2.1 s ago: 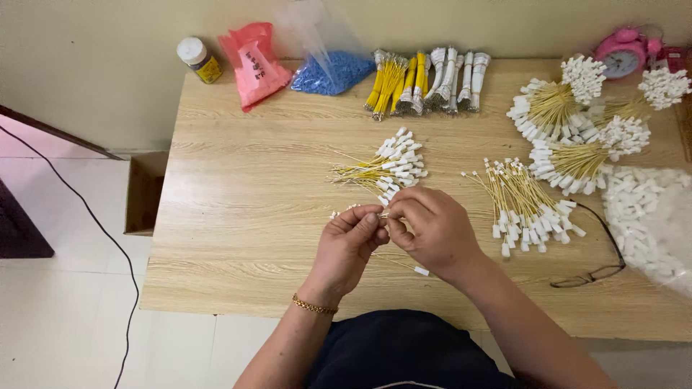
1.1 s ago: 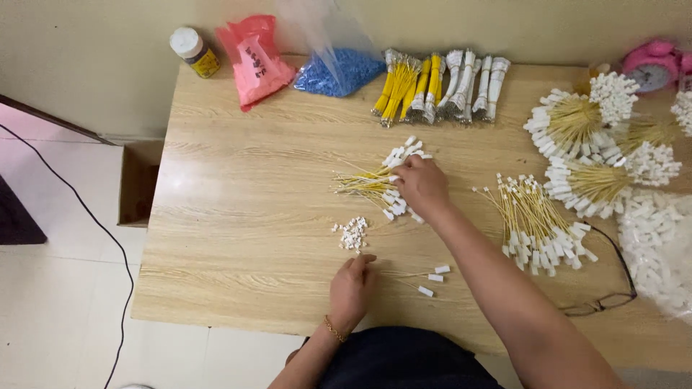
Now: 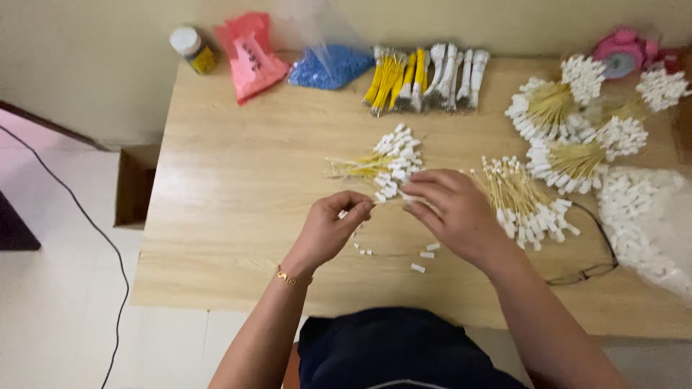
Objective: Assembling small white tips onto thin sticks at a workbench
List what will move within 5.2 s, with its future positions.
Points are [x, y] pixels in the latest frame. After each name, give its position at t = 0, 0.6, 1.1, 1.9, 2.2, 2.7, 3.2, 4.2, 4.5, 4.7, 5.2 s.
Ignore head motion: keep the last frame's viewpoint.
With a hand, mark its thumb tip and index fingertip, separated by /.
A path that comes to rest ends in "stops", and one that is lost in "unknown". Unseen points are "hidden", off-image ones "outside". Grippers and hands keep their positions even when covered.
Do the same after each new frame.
yellow wire stick with white end: [389, 201] [383, 209] [379, 200] [407, 194] [421, 203] [425, 204] [420, 204] [415, 204] [408, 201] [406, 196] [416, 202]
small white tip: hidden hidden [331, 207] [384, 196] [382, 192] [392, 197] stops
left hand: [370, 206]/[373, 207] [325, 216]/[322, 211] [331, 208]/[325, 208] [375, 195]/[382, 190] [372, 189]/[381, 184] [382, 195]/[391, 190] [383, 196]/[389, 191] [381, 196]/[390, 190] [380, 197]/[387, 192] [380, 196]/[387, 190] [389, 201]/[395, 195]
right hand: [409, 203]/[404, 193] [391, 216]/[392, 212] [384, 208]/[385, 202] [412, 190]/[411, 187] [404, 204]/[408, 199] [414, 196]/[414, 200] [404, 202]/[402, 198] [411, 195]/[411, 202] [403, 195]/[409, 200] [407, 193]/[413, 193] [404, 199]/[407, 202]

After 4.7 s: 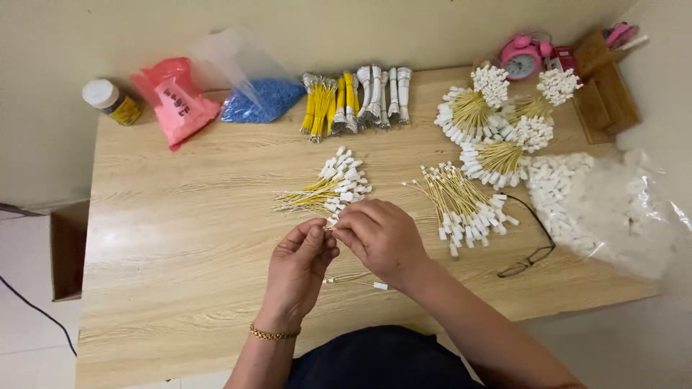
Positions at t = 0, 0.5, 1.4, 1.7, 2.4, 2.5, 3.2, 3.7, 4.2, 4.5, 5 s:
yellow wire stick with white end: [339, 229] [351, 233] [358, 273] [358, 273] [358, 273] [358, 273] hidden hidden hidden hidden hidden
yellow wire stick with white end: hidden hidden hidden [328, 198] [351, 211] [356, 215] [335, 231] [330, 227] [346, 240] stops
left hand: [318, 231]/[324, 223] [327, 234]/[332, 227] [326, 280]/[327, 276] [315, 265]/[314, 257] [328, 221]/[328, 216] [307, 230]/[310, 230] [313, 255]/[309, 248] [316, 238]/[312, 236] [310, 237]/[313, 223] [313, 239]/[316, 227] [314, 238]/[317, 228]
right hand: [337, 229]/[342, 228] [336, 233]/[339, 236] [345, 215]/[346, 205] [340, 204]/[340, 195] [380, 216]/[371, 205] [395, 215]/[387, 202] [332, 234]/[333, 232] [332, 234]/[334, 230] [326, 243]/[328, 245] [332, 237]/[330, 245] [330, 232]/[331, 243]

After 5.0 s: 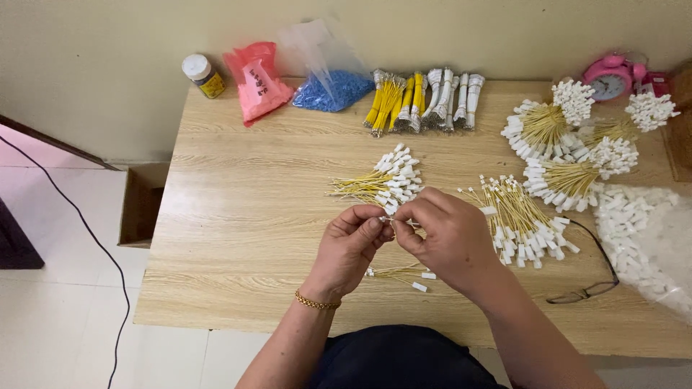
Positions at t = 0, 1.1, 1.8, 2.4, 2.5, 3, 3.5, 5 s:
yellow wire stick with white end: [412, 223] [406, 217] [406, 221] [395, 247] [393, 247] [408, 276] stops
yellow wire stick with white end: hidden hidden hidden hidden hidden [373, 202] [392, 207] [390, 235]
left hand: [377, 221]/[381, 213] [371, 214]/[375, 207] [379, 221]/[381, 213] [376, 248]/[378, 241] [375, 252]/[375, 248] [367, 259]/[366, 247] [398, 212]/[398, 206] [376, 235]/[375, 238]
right hand: [401, 214]/[402, 224] [392, 215]/[395, 218] [394, 214]/[398, 221] [383, 246]/[386, 245] [384, 245]/[385, 245] [379, 216]/[381, 212] [400, 211]/[396, 199] [396, 235]/[395, 228]

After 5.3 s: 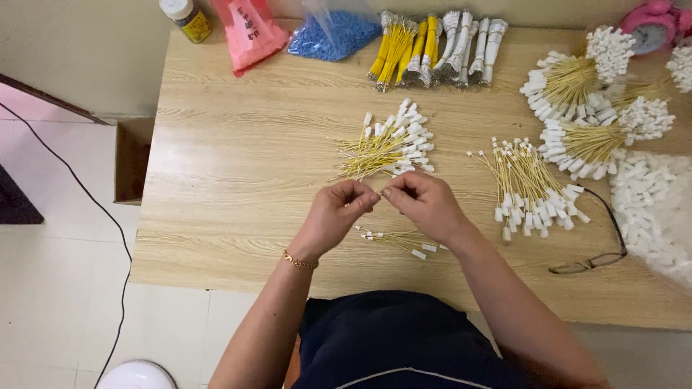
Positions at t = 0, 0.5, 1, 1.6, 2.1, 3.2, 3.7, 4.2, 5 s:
yellow wire stick with white end: [402, 193] [405, 198] [417, 191] [421, 198] [418, 200] [413, 192] [409, 207] [413, 222] [407, 230]
small white tip: hidden hidden [375, 182] [385, 193] [390, 196] [385, 187] [387, 201] [383, 219] [380, 222]
left hand: [376, 197]/[373, 199] [353, 217]/[357, 215] [380, 185]/[375, 174] [381, 196]/[385, 185] [387, 199]/[390, 188] [380, 190]/[384, 179] [383, 202]/[385, 194] [376, 189]/[375, 182] [371, 154]/[369, 138]
right hand: [388, 194]/[389, 198] [400, 199]/[400, 197] [403, 192]/[404, 188] [406, 195]/[409, 195] [403, 194]/[405, 199] [403, 185]/[406, 193] [395, 198]/[398, 202] [394, 223]/[399, 220] [402, 152]/[404, 148]

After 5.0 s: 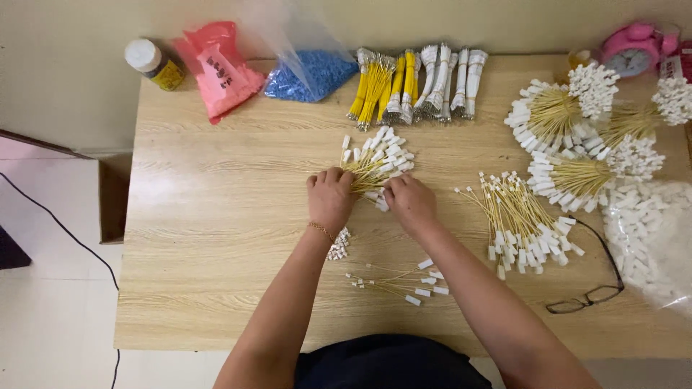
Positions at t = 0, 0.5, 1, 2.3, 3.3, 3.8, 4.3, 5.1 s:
yellow wire stick with white end: [373, 191] [380, 210] [402, 253] [394, 248] [394, 284] [395, 277] stops
left hand: [355, 195]/[352, 180] [364, 219]/[365, 201] [351, 266]/[355, 265] [344, 250]/[340, 252] [343, 268]/[352, 253] [350, 271]/[363, 259] [353, 267]/[366, 259] [352, 260]/[363, 250]
right hand: [386, 194]/[388, 189] [402, 214]/[399, 210] [454, 255]/[456, 262] [386, 256]/[386, 253] [369, 292]/[368, 292] [380, 287]/[375, 297] [382, 284]/[376, 299] [375, 293]/[372, 296]

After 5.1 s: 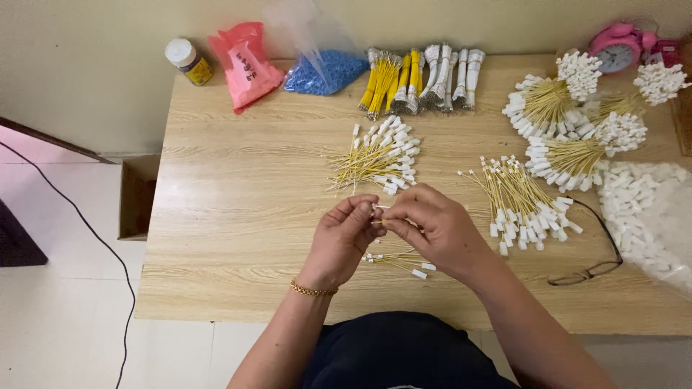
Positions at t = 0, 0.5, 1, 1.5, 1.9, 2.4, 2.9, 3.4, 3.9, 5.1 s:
yellow wire stick with white end: [402, 219] [403, 211] [405, 221] [405, 245] [405, 245] [405, 245] [405, 245] [405, 245] [405, 245] hidden
yellow wire stick with white end: hidden hidden hidden hidden [395, 179] [392, 189] [419, 202] [408, 213] [407, 209] [403, 218]
small white tip: [375, 206] [381, 210] [381, 227] [380, 240] [380, 240] [380, 240] [380, 240] [380, 240] [380, 240] hidden
left hand: [366, 205]/[376, 200] [373, 209]/[381, 203] [374, 221]/[379, 216] [338, 223]/[336, 216] [347, 215]/[349, 209] [390, 197]/[391, 182] [367, 217]/[368, 221] [385, 215]/[386, 214] [362, 197]/[366, 200] [359, 202]/[369, 206]
right hand: [388, 217]/[386, 219] [398, 207]/[401, 217] [385, 220]/[389, 223] [403, 212]/[402, 204] [409, 187]/[416, 185] [403, 188]/[400, 177] [468, 195]/[468, 178] [394, 214]/[393, 214] [402, 212]/[404, 210] [385, 213]/[388, 216]

